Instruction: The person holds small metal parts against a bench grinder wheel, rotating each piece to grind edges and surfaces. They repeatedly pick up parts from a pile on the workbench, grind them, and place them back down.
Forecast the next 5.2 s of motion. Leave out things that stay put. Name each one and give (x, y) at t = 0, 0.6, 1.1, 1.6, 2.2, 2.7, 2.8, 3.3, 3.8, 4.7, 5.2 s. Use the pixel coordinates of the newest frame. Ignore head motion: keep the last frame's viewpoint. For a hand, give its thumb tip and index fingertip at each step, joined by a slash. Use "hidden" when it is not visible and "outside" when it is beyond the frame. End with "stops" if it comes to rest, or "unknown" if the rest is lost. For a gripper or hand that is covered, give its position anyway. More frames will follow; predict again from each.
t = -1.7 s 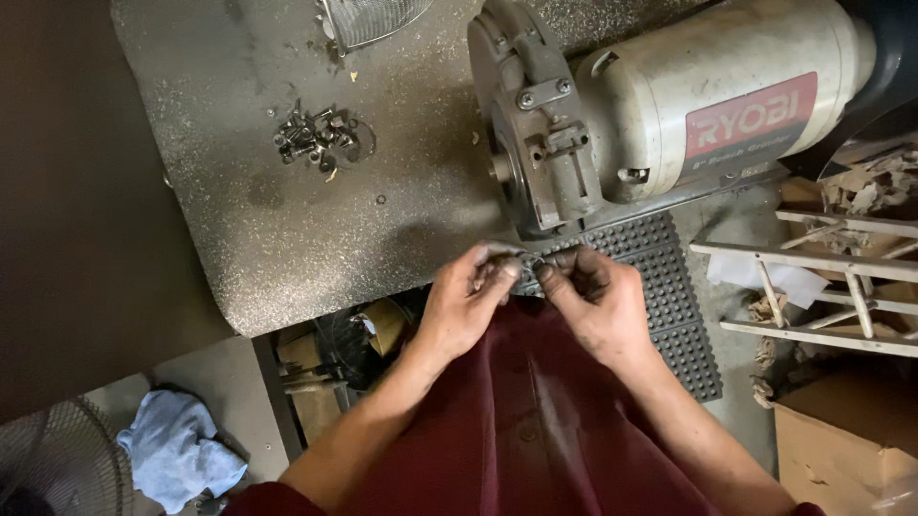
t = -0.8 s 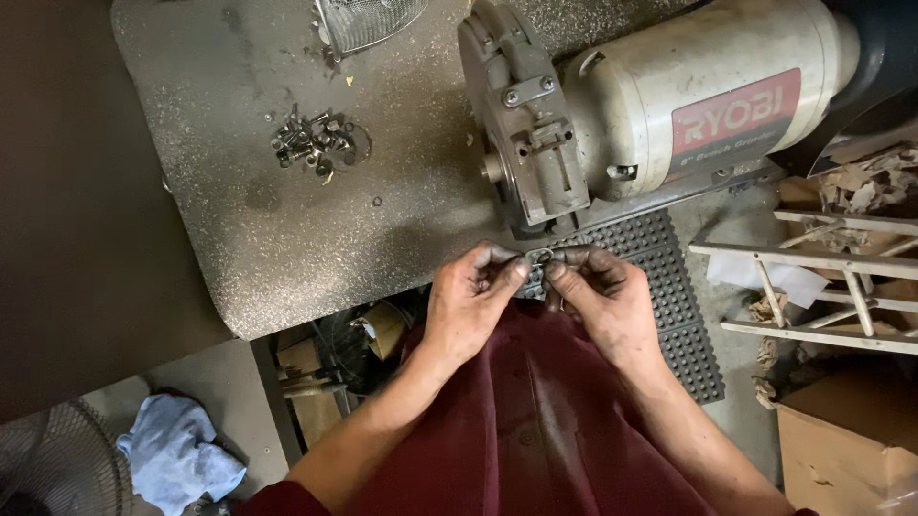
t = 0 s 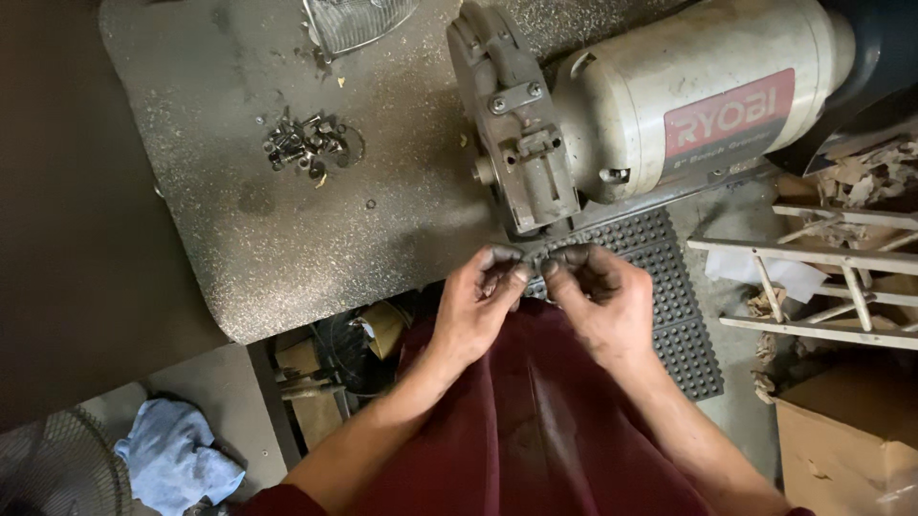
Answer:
thin metal ring washer: (536, 264) (536, 238) (535, 237) (530, 242) (524, 244) (526, 242) (527, 242) (524, 244) (524, 242) (540, 264) (526, 253)
left hand: (524, 271)/(524, 267) (523, 241)/(527, 247) (527, 240)/(528, 246) (524, 240)/(524, 246) (520, 243)/(527, 251) (523, 234)/(530, 243) (522, 235)/(526, 248) (522, 237)/(527, 245) (524, 232)/(527, 244) (534, 263)/(542, 278) (522, 246)/(524, 251)
right hand: (549, 267)/(552, 268) (542, 254)/(551, 259) (541, 256)/(554, 264) (529, 257)/(552, 271) (527, 252)/(550, 267) (534, 254)/(547, 263) (545, 259)/(551, 264) (550, 263)/(558, 267) (549, 258)/(555, 261) (547, 264)/(545, 256) (531, 275)/(547, 275)

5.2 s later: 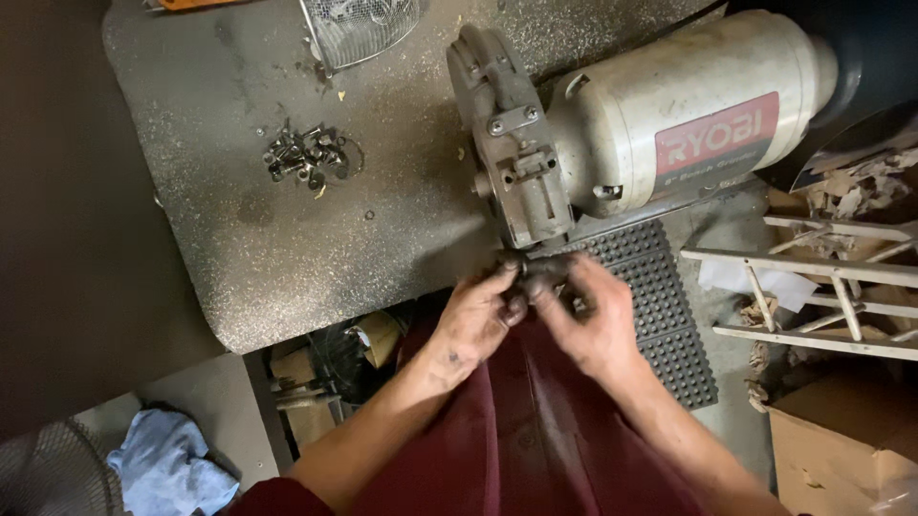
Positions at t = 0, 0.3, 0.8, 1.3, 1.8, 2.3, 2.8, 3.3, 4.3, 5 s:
thin metal ring washer: (522, 265) (528, 257) (523, 255) (522, 255) (518, 252) (522, 252) (520, 254) (514, 252) (513, 286) (439, 299)
left hand: (518, 258)/(521, 263) (522, 260)/(521, 261) (516, 256)/(517, 260) (520, 250)/(517, 260) (514, 248)/(510, 254) (512, 253)/(510, 256) (509, 256)/(512, 258) (507, 254)/(510, 254) (504, 287)/(511, 274) (430, 312)/(429, 295)
right hand: (527, 286)/(543, 287) (529, 265)/(538, 267) (525, 262)/(537, 268) (522, 264)/(531, 264) (514, 263)/(525, 266) (520, 261)/(526, 270) (526, 264)/(526, 267) (533, 252)/(524, 256) (521, 302)/(515, 293) (455, 307)/(458, 296)

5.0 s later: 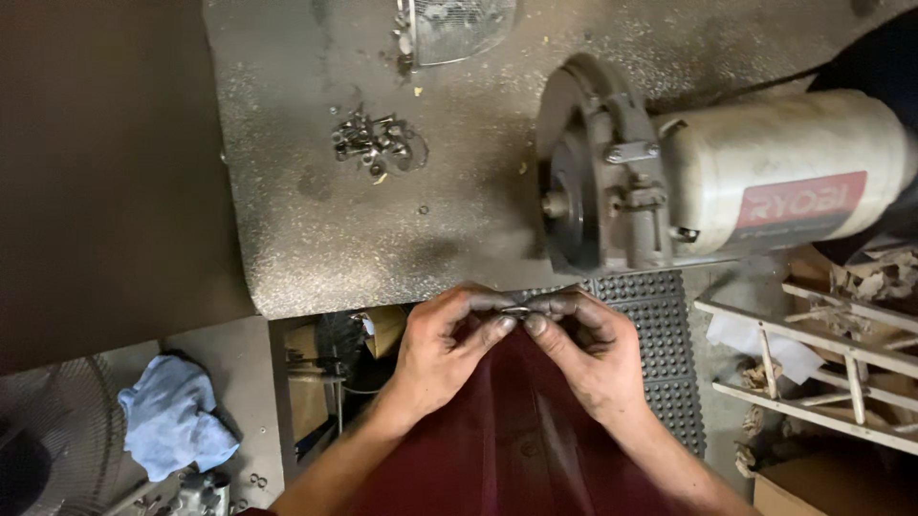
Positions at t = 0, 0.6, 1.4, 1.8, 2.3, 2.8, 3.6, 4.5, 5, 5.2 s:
thin metal ring washer: (516, 311) (405, 285) (342, 205) hidden hidden hidden hidden hidden hidden hidden
small shiny metal nut: hidden hidden hidden hidden hidden hidden (400, 183) (541, 296) (578, 272) (576, 270)
left hand: (510, 322)/(511, 305) (394, 301)/(391, 265) (311, 220)/(309, 196) (307, 191)/(310, 183) (337, 167)/(335, 146) (341, 156)/(335, 139) (386, 187)/(393, 174) (526, 305)/(522, 281) (571, 274)/(568, 271) (570, 266)/(567, 265)
right hand: (528, 321)/(530, 311) (427, 292)/(431, 293) (350, 216)/(359, 218) (342, 122)/(352, 142) (353, 87)/(355, 96) (359, 155)/(367, 139) (404, 189)/(411, 191) (540, 308)/(543, 299) (581, 275)/(578, 280) (580, 274)/(578, 282)

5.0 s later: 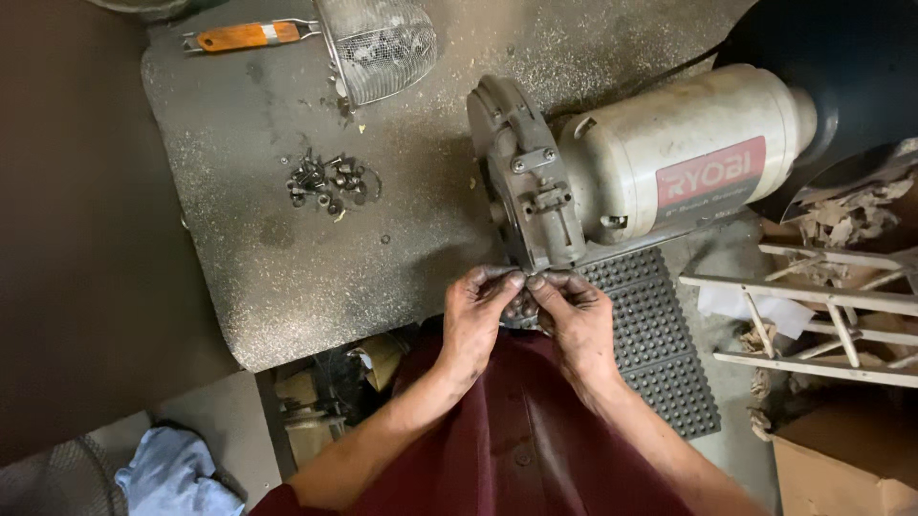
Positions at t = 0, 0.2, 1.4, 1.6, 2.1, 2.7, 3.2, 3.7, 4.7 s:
left hand: (522, 277)/(520, 274) (520, 270)/(518, 269) (520, 274)/(520, 279) (529, 277)/(527, 282) (522, 273)/(519, 280) (519, 294)/(514, 288) (528, 304)/(524, 290) (525, 290)/(524, 284) (532, 297)/(527, 283)
right hand: (529, 276)/(528, 282) (529, 275)/(530, 283) (518, 276)/(517, 285) (527, 282)/(525, 291) (520, 278)/(521, 286) (521, 291)/(530, 293) (540, 301)/(548, 301) (533, 284)/(532, 297) (540, 297)/(561, 305)

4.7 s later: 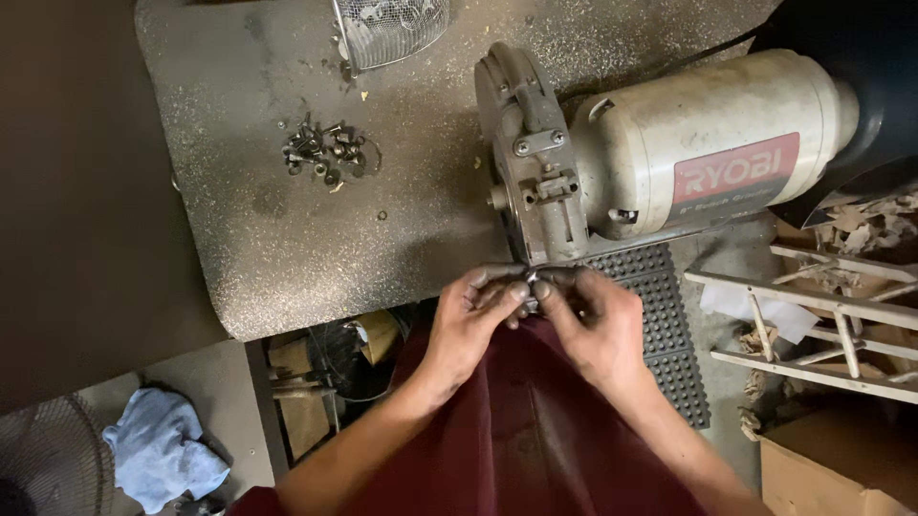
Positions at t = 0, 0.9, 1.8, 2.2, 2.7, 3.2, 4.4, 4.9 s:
right hand: (536, 290)/(557, 300) (535, 291)/(545, 286) (529, 266)/(527, 288) (531, 256)/(534, 285) (534, 273)/(535, 290) (533, 301)/(542, 286) (529, 270)/(538, 294) (527, 260)/(534, 294)

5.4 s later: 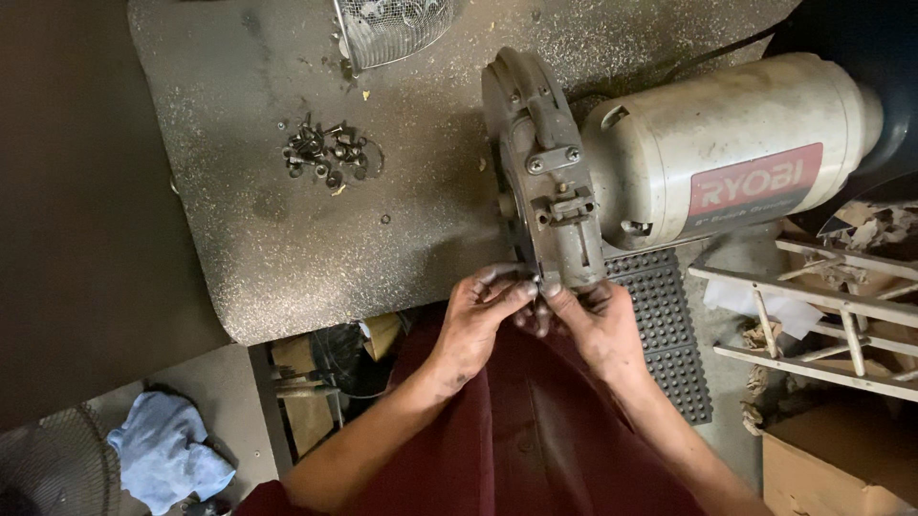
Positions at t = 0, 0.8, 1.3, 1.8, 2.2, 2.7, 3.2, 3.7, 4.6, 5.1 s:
left hand: (539, 287)/(534, 275) (533, 293)/(533, 286) (538, 287)/(534, 285) (539, 282)/(532, 286) (537, 285)/(531, 282) (532, 283)/(536, 291) (543, 282)/(544, 284) (542, 286)/(545, 288) (541, 286)/(541, 291) (545, 283)/(537, 296)
right hand: (533, 280)/(540, 310) (551, 299)/(560, 302) (555, 289)/(560, 300) (540, 274)/(544, 302) (550, 280)/(556, 306) (548, 291)/(554, 288) (557, 287)/(563, 291) (559, 288)/(566, 296) (559, 291)/(567, 298) (553, 292)/(572, 307)

